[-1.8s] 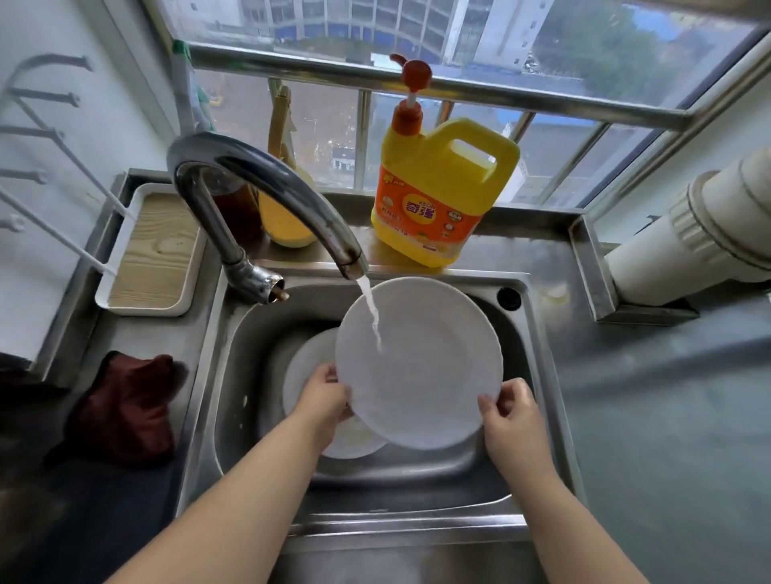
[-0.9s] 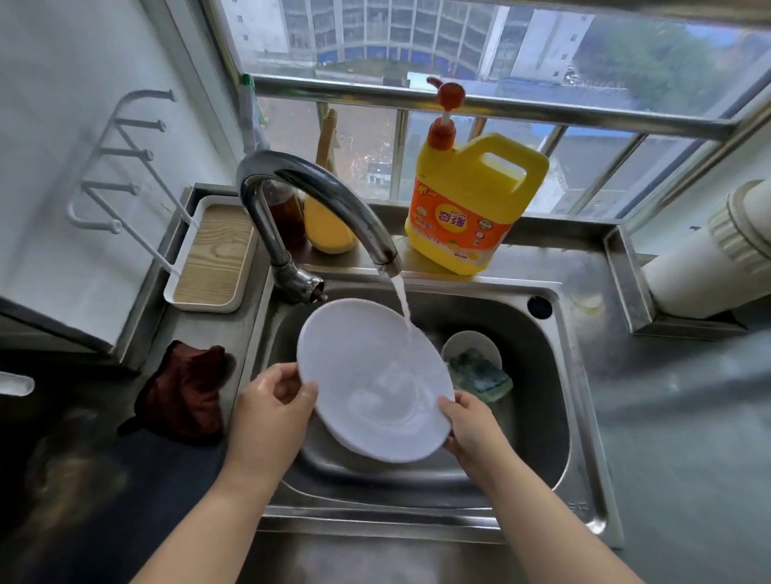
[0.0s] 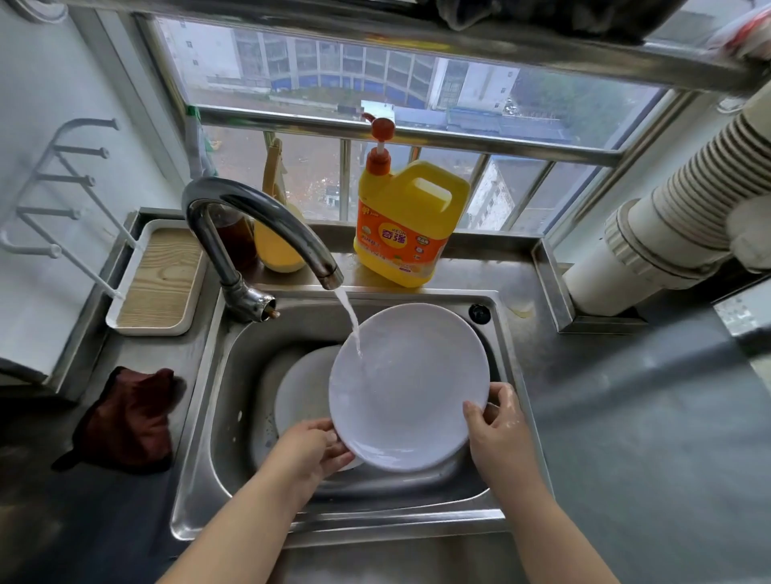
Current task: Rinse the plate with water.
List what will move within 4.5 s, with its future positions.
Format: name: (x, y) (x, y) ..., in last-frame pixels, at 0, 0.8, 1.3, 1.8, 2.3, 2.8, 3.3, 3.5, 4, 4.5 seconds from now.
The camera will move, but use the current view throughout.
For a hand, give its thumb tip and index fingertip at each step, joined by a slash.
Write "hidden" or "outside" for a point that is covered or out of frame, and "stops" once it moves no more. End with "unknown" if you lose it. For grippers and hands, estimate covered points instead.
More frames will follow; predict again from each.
white round plate: (408, 387) (372, 344) (327, 389) (362, 383) (363, 386) (392, 378) (370, 361) (363, 361) (367, 377) (380, 378)
left hand: (327, 447)/(346, 432) (307, 362)/(307, 346) (255, 407)/(250, 391) (321, 368)/(334, 381) (317, 383)/(327, 379) (354, 373)/(360, 363) (319, 372)/(326, 355) (305, 376)/(309, 356) (304, 380)/(311, 360) (330, 417)/(342, 412)
right hand: (466, 399)/(472, 394) (411, 388)/(420, 373) (380, 399)/(376, 393) (403, 379)/(386, 350) (389, 427)/(400, 391) (432, 431)/(423, 425) (418, 413)/(407, 401) (424, 391)/(409, 385) (424, 380)/(416, 375) (392, 405)/(399, 383)

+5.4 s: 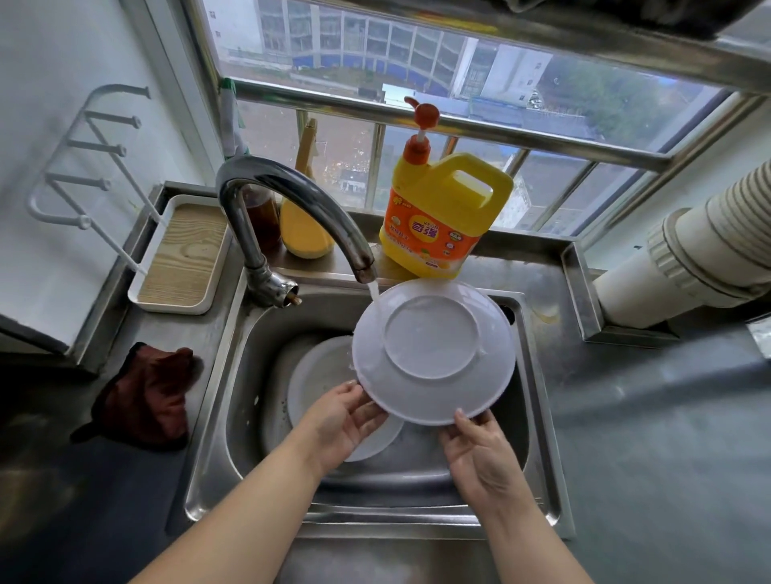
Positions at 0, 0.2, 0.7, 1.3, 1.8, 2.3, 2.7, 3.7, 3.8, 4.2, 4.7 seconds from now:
white round plate: (434, 352) (439, 357) (412, 351) (339, 366) (385, 388) (418, 355) (406, 350) (370, 371) (377, 368) (413, 350) (402, 366)
left hand: (368, 384)/(382, 379) (369, 381)/(376, 367) (339, 340)/(355, 323) (285, 352)/(294, 327) (309, 405)/(309, 378) (343, 384)/(357, 363) (323, 338)/(340, 336) (302, 375)/(319, 354) (303, 371)/(318, 361) (339, 376)/(347, 353) (330, 355)/(347, 326)
right hand: (448, 409)/(457, 382) (432, 436)/(440, 395) (470, 391)/(463, 373) (393, 387)/(376, 380) (465, 378)/(437, 373) (501, 357)/(488, 355) (496, 363)/(463, 352) (435, 374)/(425, 361) (445, 364)/(435, 351) (484, 356)/(480, 332) (467, 388)/(457, 368)

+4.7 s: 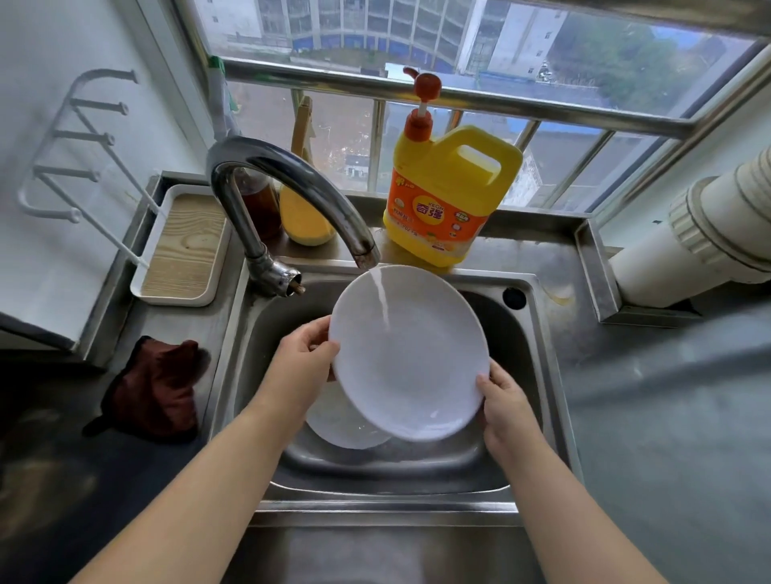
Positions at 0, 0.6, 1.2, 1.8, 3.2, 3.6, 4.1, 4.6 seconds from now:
white round plate: (410, 353) (398, 377) (460, 355) (368, 339) (402, 361) (394, 358) (404, 361) (347, 337)
left hand: (335, 344)/(352, 314) (310, 367)/(316, 364) (368, 383)/(377, 368) (288, 333)/(290, 312) (335, 370)/(350, 369) (325, 371)/(336, 360) (322, 374)/(339, 367) (265, 353)/(281, 343)
right hand: (477, 374)/(466, 354) (476, 375)/(459, 369) (537, 365)/(542, 336) (438, 365)/(437, 352) (463, 408)/(459, 384) (483, 385)/(470, 369) (480, 370)/(466, 364) (448, 355)/(426, 346)

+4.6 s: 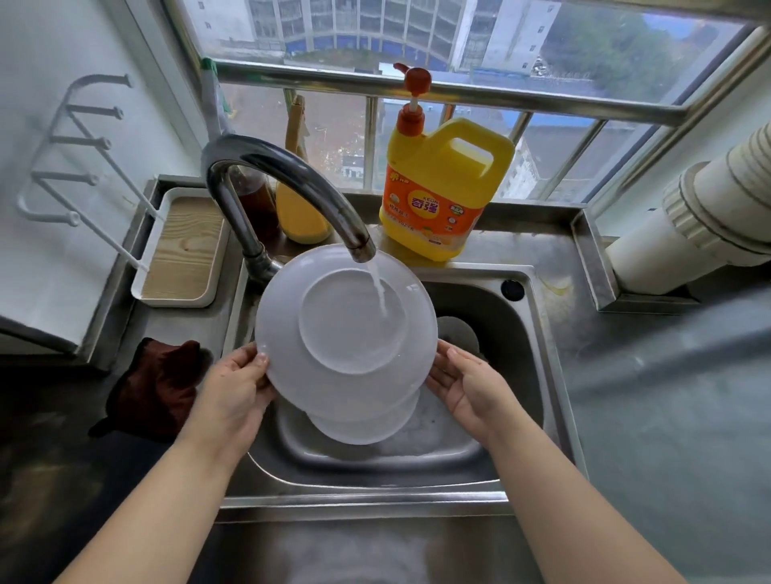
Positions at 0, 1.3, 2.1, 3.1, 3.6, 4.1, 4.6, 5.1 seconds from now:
white round plate: (347, 332) (332, 328) (423, 379) (411, 347) (476, 357) (607, 387) (613, 387) (645, 396)
left hand: (266, 351)/(281, 340) (250, 354)/(261, 335) (359, 356)/(366, 386) (337, 374)/(331, 353) (363, 382)/(364, 373) (394, 381)/(396, 376) (380, 387)/(381, 382) (336, 383)/(338, 377)
right hand: (448, 347)/(425, 339) (419, 338)/(399, 340) (453, 416)/(442, 414) (481, 372)/(478, 376) (558, 392)/(560, 396) (674, 458)/(671, 459) (688, 453)/(687, 481) (441, 372)/(444, 374)

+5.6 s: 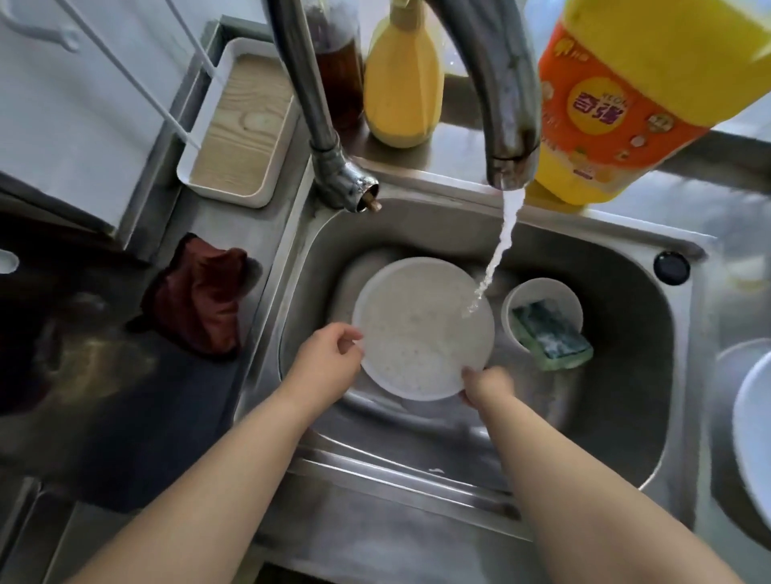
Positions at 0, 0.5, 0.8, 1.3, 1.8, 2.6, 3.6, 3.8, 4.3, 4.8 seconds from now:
white round plate: (423, 329) (429, 335) (430, 335) (433, 351) (501, 338) (473, 287) (556, 366) (579, 351) (564, 308) (470, 289)
left hand: (361, 347)/(363, 338) (359, 348)/(364, 340) (358, 353)/(361, 345) (348, 358)/(355, 351) (400, 347)/(408, 359) (393, 325)/(397, 290) (421, 377)/(428, 373) (431, 371)/(444, 365) (433, 315)/(439, 306) (373, 297)/(374, 280)
right hand: (463, 371)/(466, 382) (465, 387)/(472, 388) (474, 382)/(472, 386) (491, 387)/(489, 388) (553, 375)/(554, 369) (490, 369)/(487, 357) (655, 400)/(642, 402) (677, 404)/(666, 400) (624, 381)/(627, 365) (525, 348)/(514, 335)

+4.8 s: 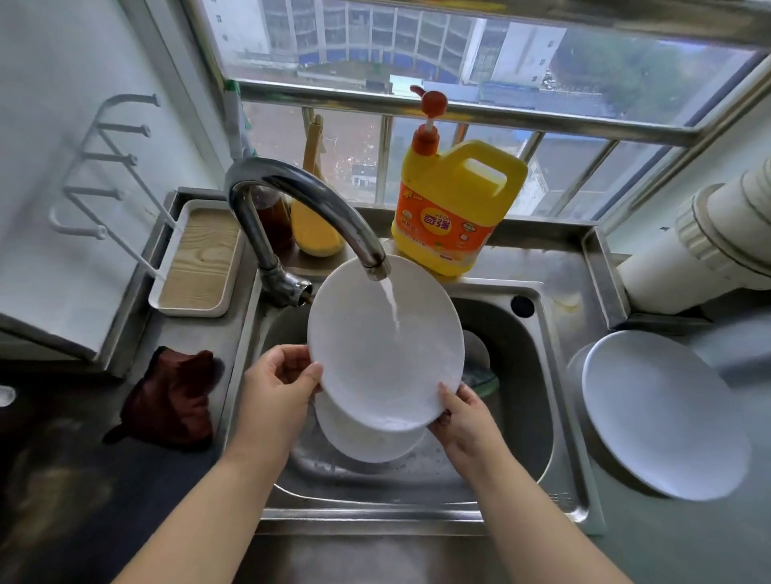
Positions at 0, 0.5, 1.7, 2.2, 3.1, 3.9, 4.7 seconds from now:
white round plate: (385, 343) (412, 394) (413, 353) (380, 349) (430, 377) (414, 378) (369, 347)
left hand: (319, 361)/(317, 349) (326, 415)/(324, 408) (361, 381)/(368, 365) (335, 392)/(340, 373) (348, 373)/(360, 369) (336, 371)/(352, 374) (293, 370)/(300, 361)
right hand: (437, 380)/(430, 374) (466, 389)/(458, 380) (457, 424)/(446, 411) (430, 405)/(416, 394) (507, 371)/(485, 368) (485, 391)/(465, 384) (445, 368)/(427, 356)

